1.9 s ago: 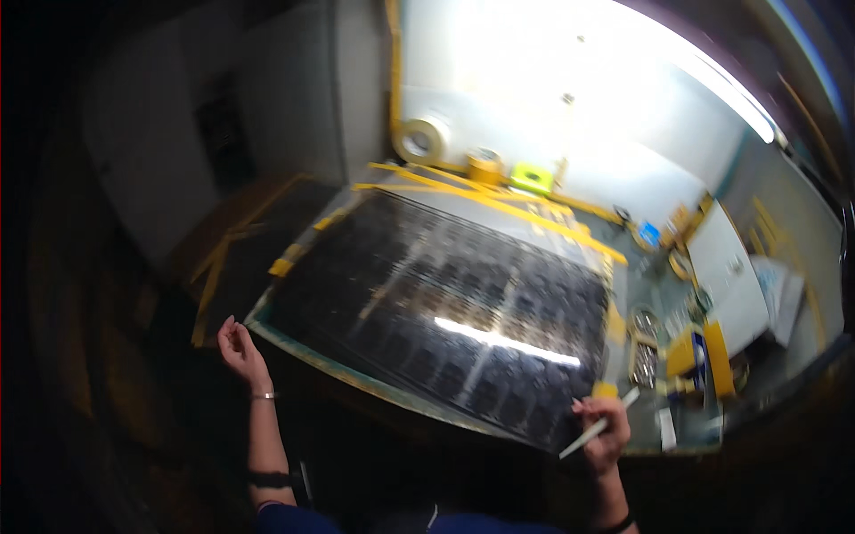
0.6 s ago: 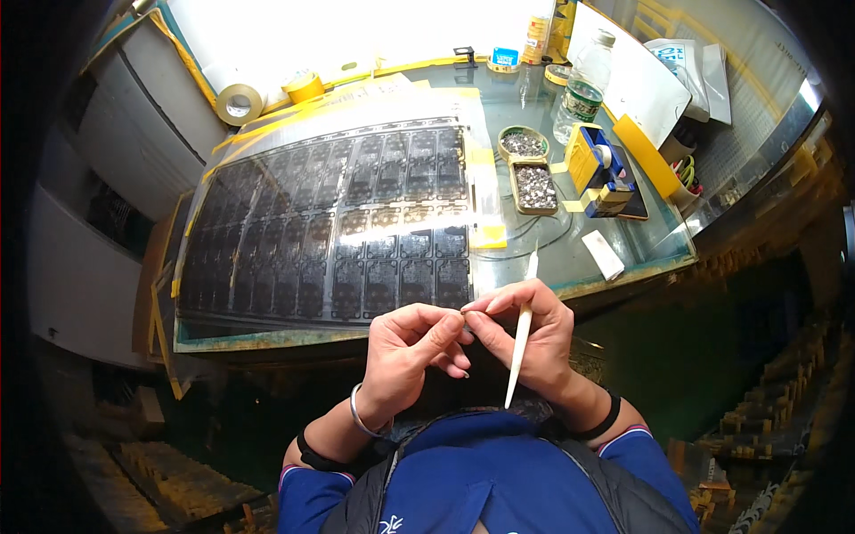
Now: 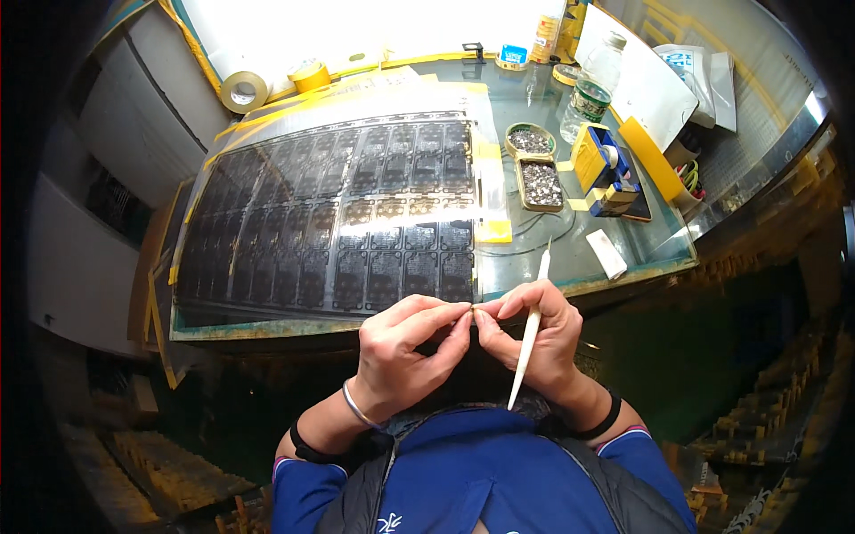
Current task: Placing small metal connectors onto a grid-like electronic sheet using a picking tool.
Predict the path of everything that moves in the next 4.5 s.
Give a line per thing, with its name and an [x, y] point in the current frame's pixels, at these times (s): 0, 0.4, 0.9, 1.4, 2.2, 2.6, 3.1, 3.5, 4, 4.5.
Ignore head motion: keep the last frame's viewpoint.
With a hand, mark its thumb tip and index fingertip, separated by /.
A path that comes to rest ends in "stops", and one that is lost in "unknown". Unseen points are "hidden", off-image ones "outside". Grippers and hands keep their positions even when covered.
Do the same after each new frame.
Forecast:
white pen-shaped picking knife: [532, 326] [523, 331] [518, 334] [526, 329] [675, 332] [682, 317] [687, 315] [618, 304] [565, 265] [550, 276]
left hand: [463, 322]/[465, 304] [462, 322]/[462, 310] [463, 322]/[463, 317] [452, 314]/[458, 319] [448, 323]/[459, 321] [544, 376]/[538, 368] [545, 357]/[549, 350] [523, 372]/[541, 363] [440, 297]/[438, 289] [508, 167]/[549, 161]
right hand: [478, 316]/[501, 311] [470, 323]/[497, 318] [467, 327]/[498, 329] [473, 328]/[504, 322] [671, 301]/[676, 309] [677, 292]/[681, 301] [686, 288]/[688, 285] [599, 274]/[606, 269] [541, 252]/[545, 239] [530, 266]/[538, 248]

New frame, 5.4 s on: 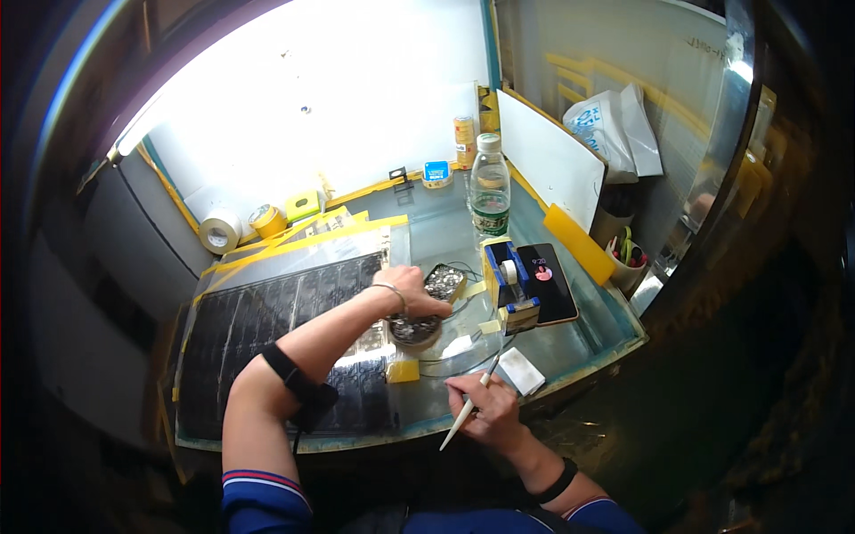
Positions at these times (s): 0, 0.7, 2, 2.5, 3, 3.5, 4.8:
white pen-shaped picking knife: [470, 403] [478, 402] [441, 410] [451, 454] [440, 453] [436, 460] [442, 430]
stack of black grid-patterned film sheets: [285, 334] [287, 362] [283, 349] [288, 356] stops
round tin of metal connectors: [415, 328] [436, 326] stops
left hand: [445, 312]/[407, 300] [360, 456]/[355, 431] [352, 427]/[350, 423] [381, 456]/[372, 433] [388, 451]/[380, 425] [389, 451]/[383, 425] [387, 425]/[388, 420]
right hand: [453, 393]/[454, 380] [461, 382]/[460, 375] [419, 402]/[421, 393] [423, 441]/[419, 425] [417, 440]/[410, 435] [416, 445]/[411, 441] [415, 406]/[410, 401]

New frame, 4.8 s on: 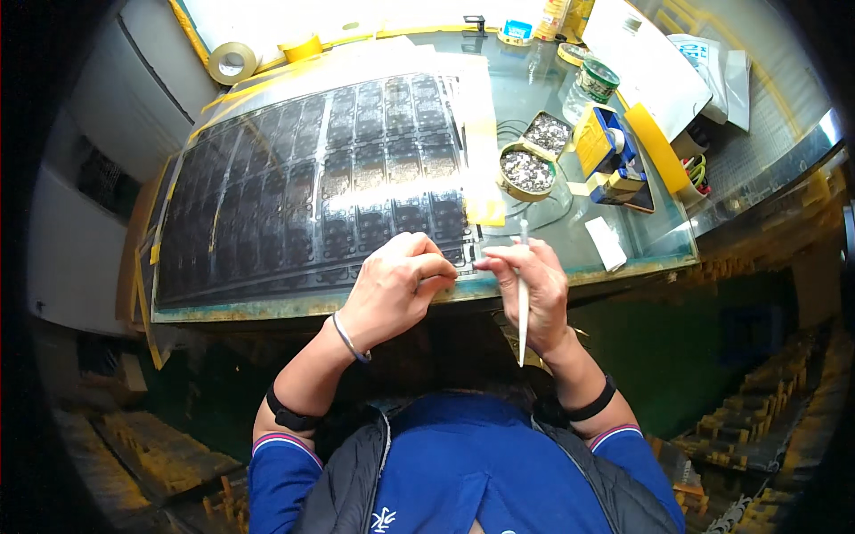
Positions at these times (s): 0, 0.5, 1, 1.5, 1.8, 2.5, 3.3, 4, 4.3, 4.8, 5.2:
white pen-shaped picking knife: [522, 294] [504, 290] [503, 296] [481, 304] [497, 295] [514, 289] [502, 286] [669, 318] [660, 306] [603, 278] [563, 249]
left hand: [444, 281]/[448, 274] [446, 272]/[449, 265] [445, 304]/[449, 276] [449, 308]/[450, 282] [453, 308]/[452, 281] [452, 282]/[452, 269] [444, 278]/[445, 271] [421, 252]/[401, 242] [420, 254]/[405, 245] [431, 261]/[423, 251] [501, 182]/[496, 171]
right hand: [491, 260]/[490, 252] [473, 274]/[474, 265] [474, 279]/[475, 268] [466, 284]/[468, 279] [467, 280]/[479, 280] [482, 271]/[497, 273] [481, 270]/[494, 273] [672, 291]/[676, 304] [665, 282]/[670, 292] [585, 239]/[596, 237] [539, 222]/[544, 217]

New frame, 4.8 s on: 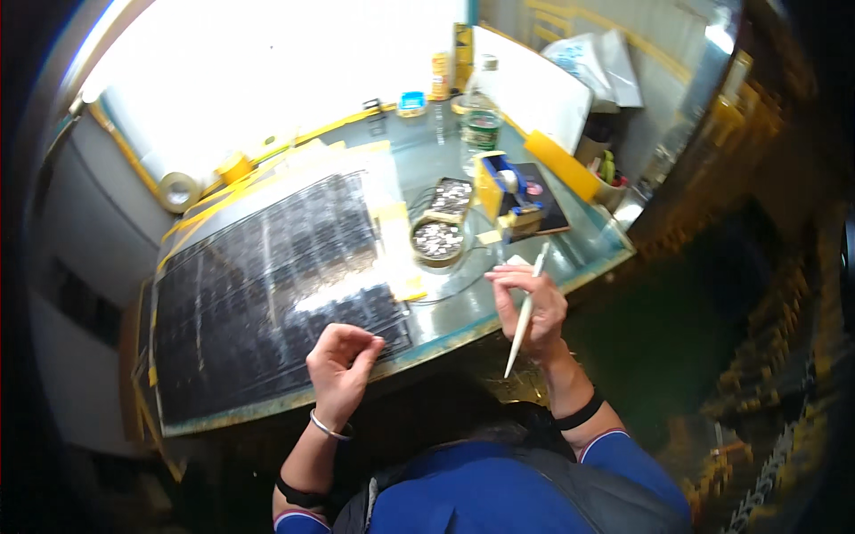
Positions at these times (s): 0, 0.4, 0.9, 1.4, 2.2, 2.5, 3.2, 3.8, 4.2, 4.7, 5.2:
white pen-shaped picking knife: [526, 310] [489, 295] [486, 299] [489, 336] [455, 373] [456, 371] [448, 388] [452, 380] [449, 358] [437, 351] [439, 349]
stack of black grid-patterned film sheets: [271, 296] [271, 296] [271, 296] [271, 308] [259, 313] [259, 313] [257, 312] [258, 309] stops
left hand: [376, 342]/[366, 336] [413, 259]/[406, 251] [412, 235]/[412, 224] [384, 400]/[373, 373] [398, 386]/[381, 355] [398, 386]/[382, 356] [390, 379]/[383, 356] [386, 377]/[382, 356] [389, 377]/[386, 362] [396, 358]/[391, 351] [381, 339]/[383, 338]
right hand: [500, 282]/[506, 278] [460, 280]/[464, 274] [460, 285]/[463, 277] [454, 324]/[437, 296] [424, 367]/[417, 361] [424, 368]/[416, 362] [422, 369]/[413, 369] [424, 369]/[415, 364] [414, 344]/[412, 337] [410, 346]/[401, 336] [406, 345]/[401, 336]

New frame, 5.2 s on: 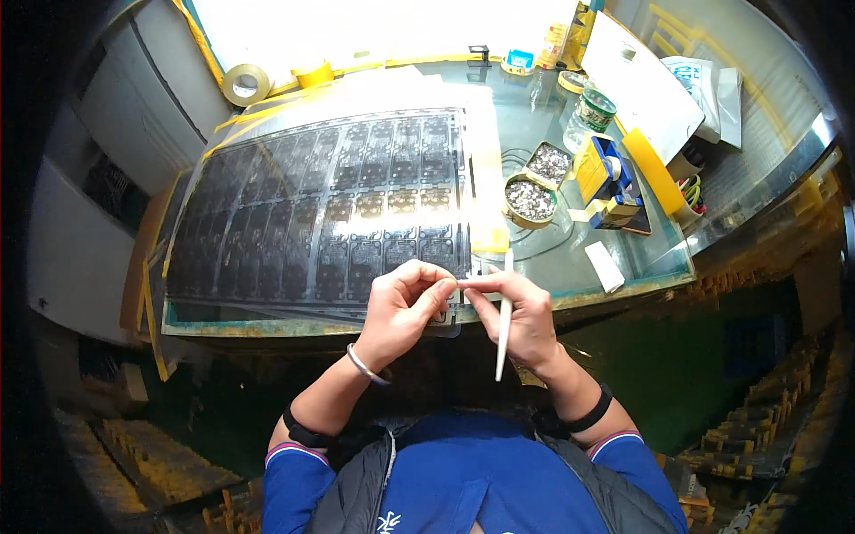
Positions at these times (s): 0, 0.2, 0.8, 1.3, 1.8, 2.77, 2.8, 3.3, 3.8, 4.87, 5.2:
white pen-shaped picking knife: [505, 311] [528, 310] [523, 310] [519, 321] [517, 327] [520, 332] [520, 331] [546, 317] [594, 322] [669, 328] [678, 344]
tiny taped metal connector: [458, 282] [459, 283] [464, 285] [470, 291] [467, 301] [466, 309] [467, 309] [470, 308] hidden hidden hidden
left hand: [450, 284]/[450, 283] [450, 288]/[454, 287] [451, 289]/[455, 283] [461, 302]/[466, 286] [463, 308]/[469, 294] [462, 312]/[469, 307] [461, 312]/[469, 308] [448, 300]/[463, 307] [507, 226]/[498, 229] [386, 301]/[384, 286] [425, 337]/[436, 291]
right hand: [471, 297]/[471, 287] [471, 297]/[479, 275] [473, 297]/[486, 280] [473, 302]/[491, 293] [470, 309]/[488, 305] [469, 316]/[498, 319] [469, 317]/[499, 319] [492, 304]/[522, 300] [560, 290]/[584, 297] [668, 301]/[674, 310] [682, 308]/[682, 308]

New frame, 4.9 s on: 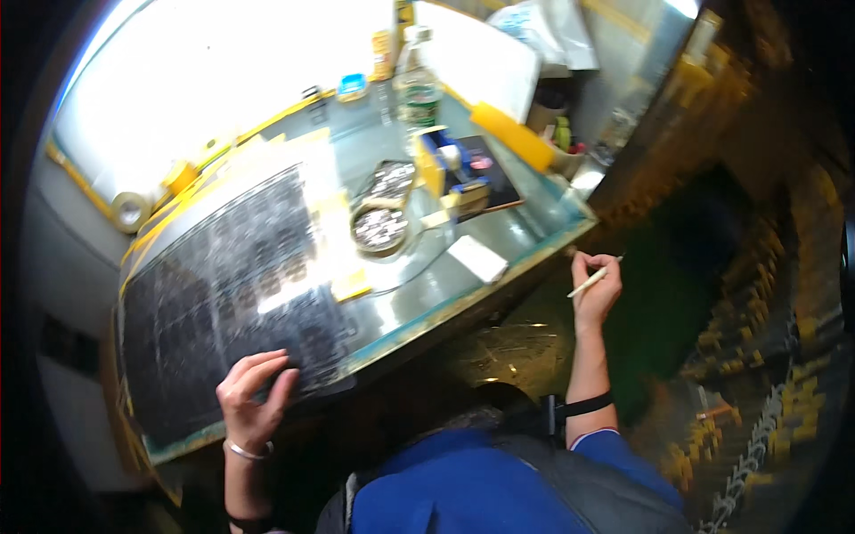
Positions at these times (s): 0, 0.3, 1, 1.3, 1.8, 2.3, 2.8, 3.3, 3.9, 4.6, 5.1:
white pen-shaped picking knife: [593, 279] [607, 293] [401, 259] [375, 291] [437, 282] [406, 306] [412, 367] [413, 363] [415, 370] [411, 378] [407, 377]
stack of black grid-patterned film sheets: [220, 307] [220, 313] [226, 374] [225, 383] [226, 253] [236, 270] stops
left hand: [291, 373]/[283, 362] [343, 390]/[328, 348] [270, 515]/[256, 511] [294, 519]/[288, 515] [216, 433]/[220, 430] [349, 388]/[322, 351] [358, 387]/[319, 353] [354, 382]/[342, 363] stops
right hand: [581, 254]/[590, 260] [595, 257]/[596, 256] [353, 250]/[356, 233] [338, 306]/[329, 284] [383, 260]/[383, 244] [366, 293]/[370, 265] [384, 368]/[372, 357] [386, 363]/[373, 356] [389, 366]/[377, 363] [383, 366]/[371, 364] [379, 364]/[370, 362]

